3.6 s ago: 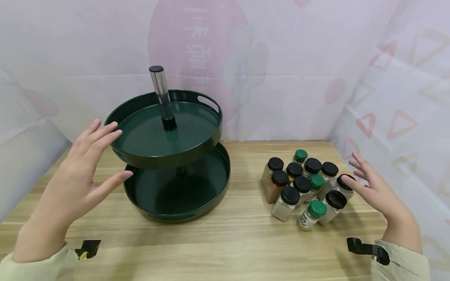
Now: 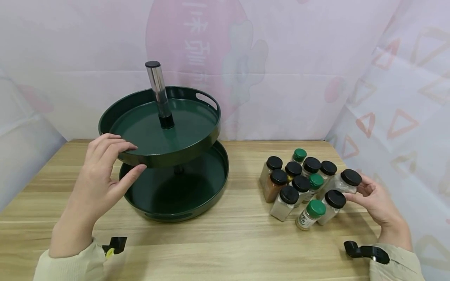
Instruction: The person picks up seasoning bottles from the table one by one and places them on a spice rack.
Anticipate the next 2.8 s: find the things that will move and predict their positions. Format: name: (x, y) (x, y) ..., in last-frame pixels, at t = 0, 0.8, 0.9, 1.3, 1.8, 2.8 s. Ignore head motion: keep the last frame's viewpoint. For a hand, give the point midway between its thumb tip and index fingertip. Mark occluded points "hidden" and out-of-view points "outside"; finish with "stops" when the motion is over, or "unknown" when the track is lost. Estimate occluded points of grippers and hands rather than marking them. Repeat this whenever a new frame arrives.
large black-capped jar of speckled grey seasoning: (342, 184) (352, 178) (353, 178) (354, 174) (352, 161) (293, 132)
right hand: (336, 185) (348, 176) (348, 176) (350, 173) (347, 160) (290, 135)

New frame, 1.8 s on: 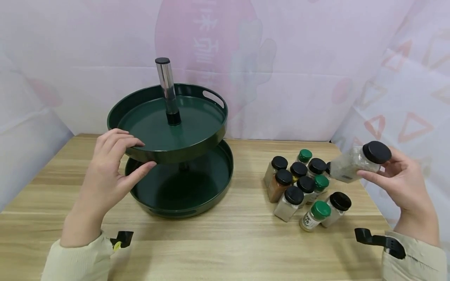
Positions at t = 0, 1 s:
large black-capped jar of speckled grey seasoning: (359, 162) (300, 132)
right hand: (354, 162) (297, 135)

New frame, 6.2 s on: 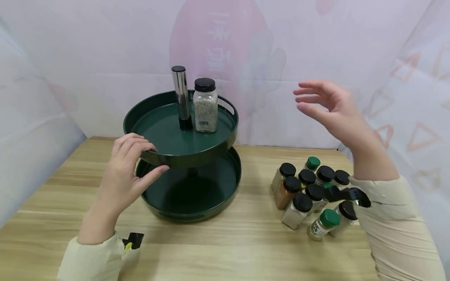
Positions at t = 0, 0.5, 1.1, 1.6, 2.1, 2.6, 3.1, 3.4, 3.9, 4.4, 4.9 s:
black-capped square jar of white seasoning: (342, 218) (342, 218) (342, 218) (342, 218) (342, 218) (345, 217) (345, 218) (345, 218) (345, 218) (346, 214) (349, 209)

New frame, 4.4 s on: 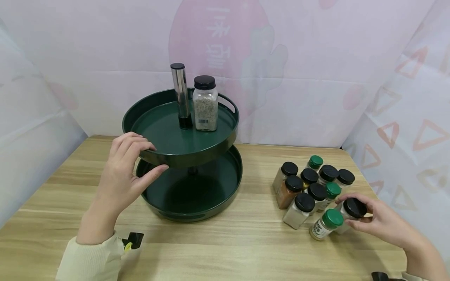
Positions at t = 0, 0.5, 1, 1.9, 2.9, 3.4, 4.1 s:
black-capped square jar of white seasoning: (349, 215) (352, 209) (359, 195) (349, 177) (312, 150) (286, 124) hidden
right hand: (335, 210) (340, 203) (347, 191) (337, 174) (302, 147) (279, 121) unknown

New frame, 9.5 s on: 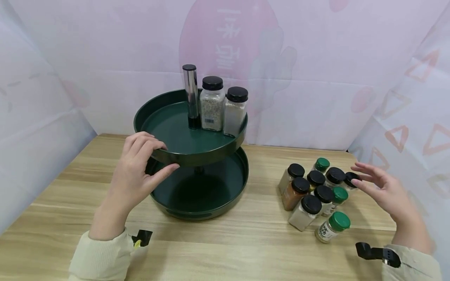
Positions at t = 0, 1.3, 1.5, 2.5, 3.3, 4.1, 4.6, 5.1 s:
black-capped jar of cream powder: (348, 186) (348, 186) (348, 187) (360, 178) (369, 173) (364, 163) (342, 152) (302, 142)
right hand: (346, 172) (339, 186) (339, 187) (352, 172) (363, 167) (358, 159) (334, 147) (295, 136)

